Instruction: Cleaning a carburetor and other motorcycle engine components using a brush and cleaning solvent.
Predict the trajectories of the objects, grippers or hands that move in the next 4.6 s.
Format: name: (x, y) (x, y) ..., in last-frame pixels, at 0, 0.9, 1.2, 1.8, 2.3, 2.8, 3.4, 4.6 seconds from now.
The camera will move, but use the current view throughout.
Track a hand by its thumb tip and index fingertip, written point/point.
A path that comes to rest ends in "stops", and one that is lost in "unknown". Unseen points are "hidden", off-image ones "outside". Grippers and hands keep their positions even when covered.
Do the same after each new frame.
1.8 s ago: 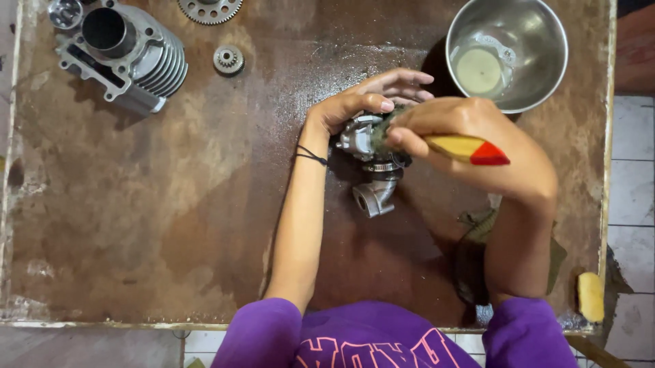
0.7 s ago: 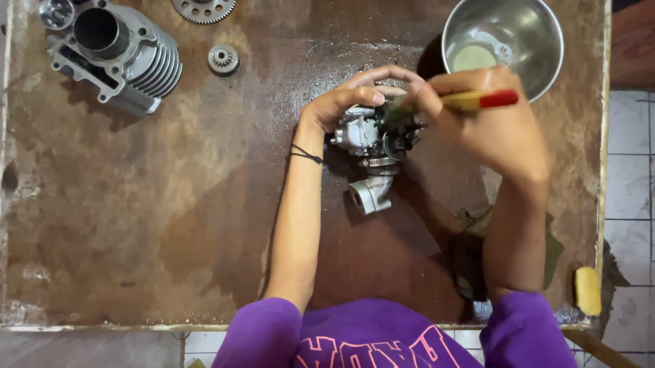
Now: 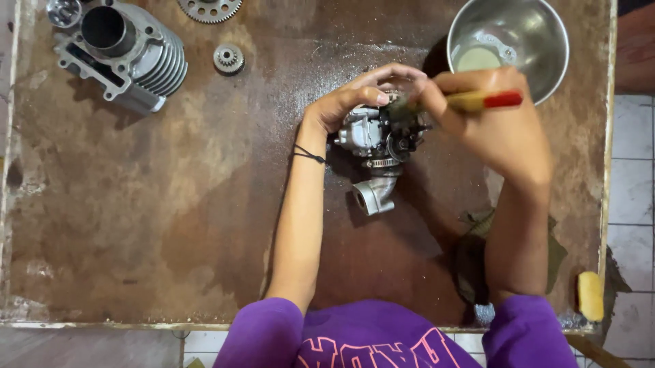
yellow paintbrush with red tip: (450, 102) (433, 117) (433, 120) (452, 99) (461, 96) (458, 101) (485, 118) (535, 39)
left hand: (384, 102)/(420, 73) (381, 95)/(416, 65) (379, 93)/(414, 64) (376, 94)/(411, 61) (368, 86)/(406, 50) (368, 85)/(404, 51) (367, 82)/(402, 72) (370, 88)/(404, 61)
right hand: (416, 89)/(417, 96) (388, 117)/(384, 121) (388, 119)/(383, 122) (411, 86)/(412, 91) (416, 93)/(416, 88) (421, 91)/(428, 90) (442, 118)/(432, 112) (521, 20)/(527, 31)

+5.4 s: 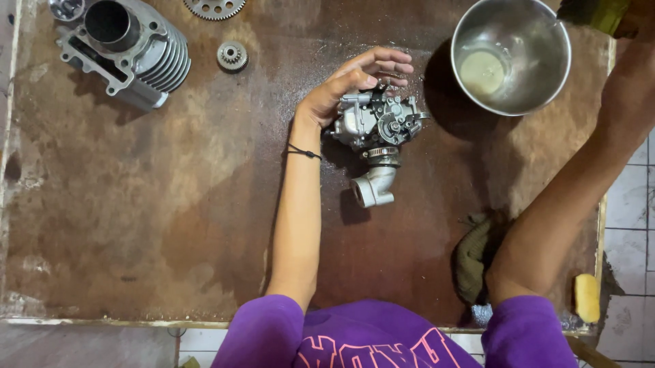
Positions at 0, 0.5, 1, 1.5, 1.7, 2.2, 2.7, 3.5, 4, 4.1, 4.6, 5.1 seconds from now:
yellow paintbrush with red tip: (614, 12) (607, 15) (566, 35) (466, 76) (465, 98) (472, 93) (470, 95) (471, 111) (473, 94) (475, 102) (479, 74) (475, 50)
metal carburetor with intake elbow: (378, 133) (375, 134) (375, 131) (377, 134) (378, 132) (376, 134) (379, 133) (377, 135) (375, 134) (377, 137) (377, 129) (377, 118)
left hand: (369, 84)/(405, 60) (369, 85)/(402, 60) (368, 84)/(405, 59) (369, 86)/(405, 59) (370, 84)/(406, 60) (371, 86)/(406, 60) (366, 79)/(402, 54) (374, 87)/(408, 59) (371, 84)/(404, 55) (375, 88)/(408, 58) (372, 83)/(406, 55) (360, 81)/(364, 76)
right hand: (648, 37)/(615, 29) (649, 29)/(615, 28) (568, 12)/(565, 9) (426, 59)/(427, 63) (420, 113)/(414, 77) (429, 93)/(423, 78) (420, 85)/(409, 71) (419, 115)/(414, 105) (432, 95)/(418, 92) (437, 105)/(420, 100) (441, 75)/(424, 78) (450, 57)/(430, 59)

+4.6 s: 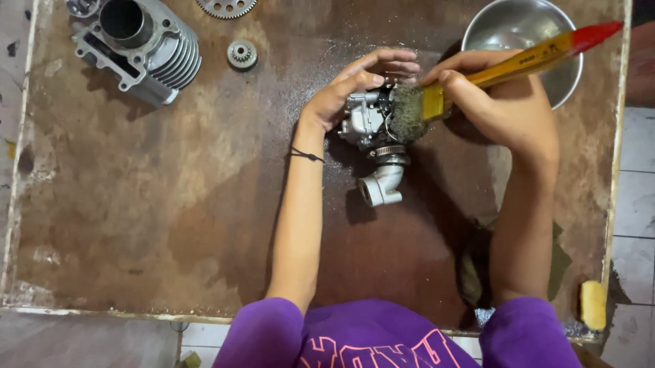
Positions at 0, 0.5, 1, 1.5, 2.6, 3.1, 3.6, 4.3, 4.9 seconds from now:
yellow paintbrush with red tip: (486, 79) (483, 55) (503, 136) (442, 126) (474, 175) (455, 203) (453, 204) (459, 202) (462, 200)
metal carburetor with intake elbow: (383, 131) (383, 120) (369, 112) (339, 116) (396, 132) (416, 127) (412, 131) (409, 137) (407, 139)
left hand: (379, 85)/(414, 58) (367, 84)/(372, 78) (328, 108)/(342, 82) (290, 146)/(299, 107) (426, 117)/(410, 92) (437, 120)/(427, 98) (443, 154)/(415, 110) (431, 118)/(422, 109) (434, 125)/(421, 112)
right hand: (448, 79)/(431, 82) (458, 61)/(437, 63) (466, 110)/(452, 99) (428, 102)/(423, 77) (458, 146)/(465, 118) (446, 177)/(445, 156) (440, 175)/(434, 160) (438, 173)/(429, 156) (448, 170)/(440, 156)

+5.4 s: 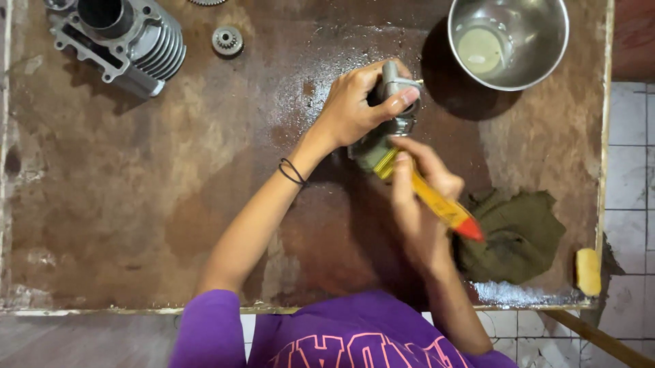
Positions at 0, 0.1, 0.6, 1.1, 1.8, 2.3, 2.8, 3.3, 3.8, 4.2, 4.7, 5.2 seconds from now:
yellow paintbrush with red tip: (414, 182) (423, 175) (438, 169) (433, 166) (422, 176) (428, 173) (416, 178) (416, 173) (415, 174) (445, 174) (424, 178) (431, 172)
left hand: (414, 95)/(403, 86) (412, 94)/(401, 85) (414, 91)/(401, 83) (411, 89)/(398, 82) (414, 92)/(401, 80) (415, 91)/(402, 77) (413, 91)/(402, 79) (412, 91)/(399, 78) (415, 92)/(399, 79) (413, 93)/(401, 76) (415, 89)/(404, 69) (415, 83)/(403, 61)
right hand: (410, 150)/(405, 134) (415, 148)/(407, 133) (425, 141)/(418, 126) (427, 138)/(419, 123) (411, 145)/(406, 127) (418, 141)/(423, 128) (406, 147)/(413, 138) (401, 144)/(406, 137) (403, 147)/(407, 140) (430, 146)/(436, 143) (418, 147)/(422, 142) (423, 140)/(424, 135)

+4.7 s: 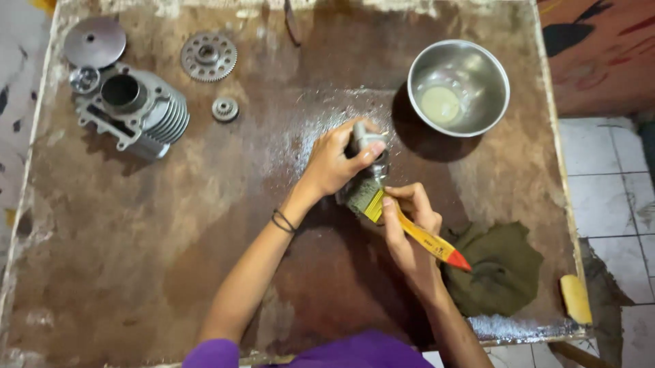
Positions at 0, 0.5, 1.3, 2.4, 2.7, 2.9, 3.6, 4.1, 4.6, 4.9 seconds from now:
yellow paintbrush with red tip: (401, 222) (407, 216) (423, 212) (406, 224) (405, 223) (421, 209) (402, 218) (379, 231) (401, 220) (390, 224)
right hand: (393, 195)/(396, 191) (396, 189)/(398, 185) (405, 187)/(406, 182) (397, 198)/(398, 191) (395, 197)/(395, 191) (406, 187)/(406, 180) (390, 194)/(394, 186) (379, 203)/(383, 196) (389, 196)/(393, 188) (378, 199)/(380, 192)

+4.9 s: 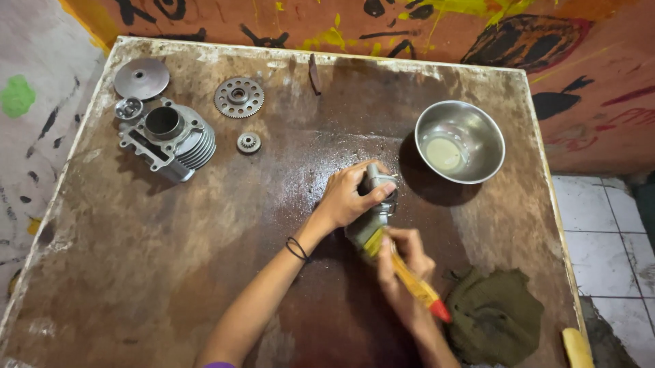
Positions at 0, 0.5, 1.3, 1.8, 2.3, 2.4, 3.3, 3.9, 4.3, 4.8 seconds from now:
yellow paintbrush with red tip: (395, 263) (404, 260) (403, 263) (415, 255) (411, 256) (419, 253) (430, 242) (417, 255) (431, 251) (425, 247)
right hand: (385, 238)/(387, 232) (397, 235)/(402, 229) (395, 237)/(397, 230) (402, 233)/(408, 225) (392, 237)/(397, 223) (398, 234)/(403, 220) (411, 222)/(413, 212) (401, 234)/(399, 226) (413, 229)/(413, 222) (406, 231)/(404, 222)

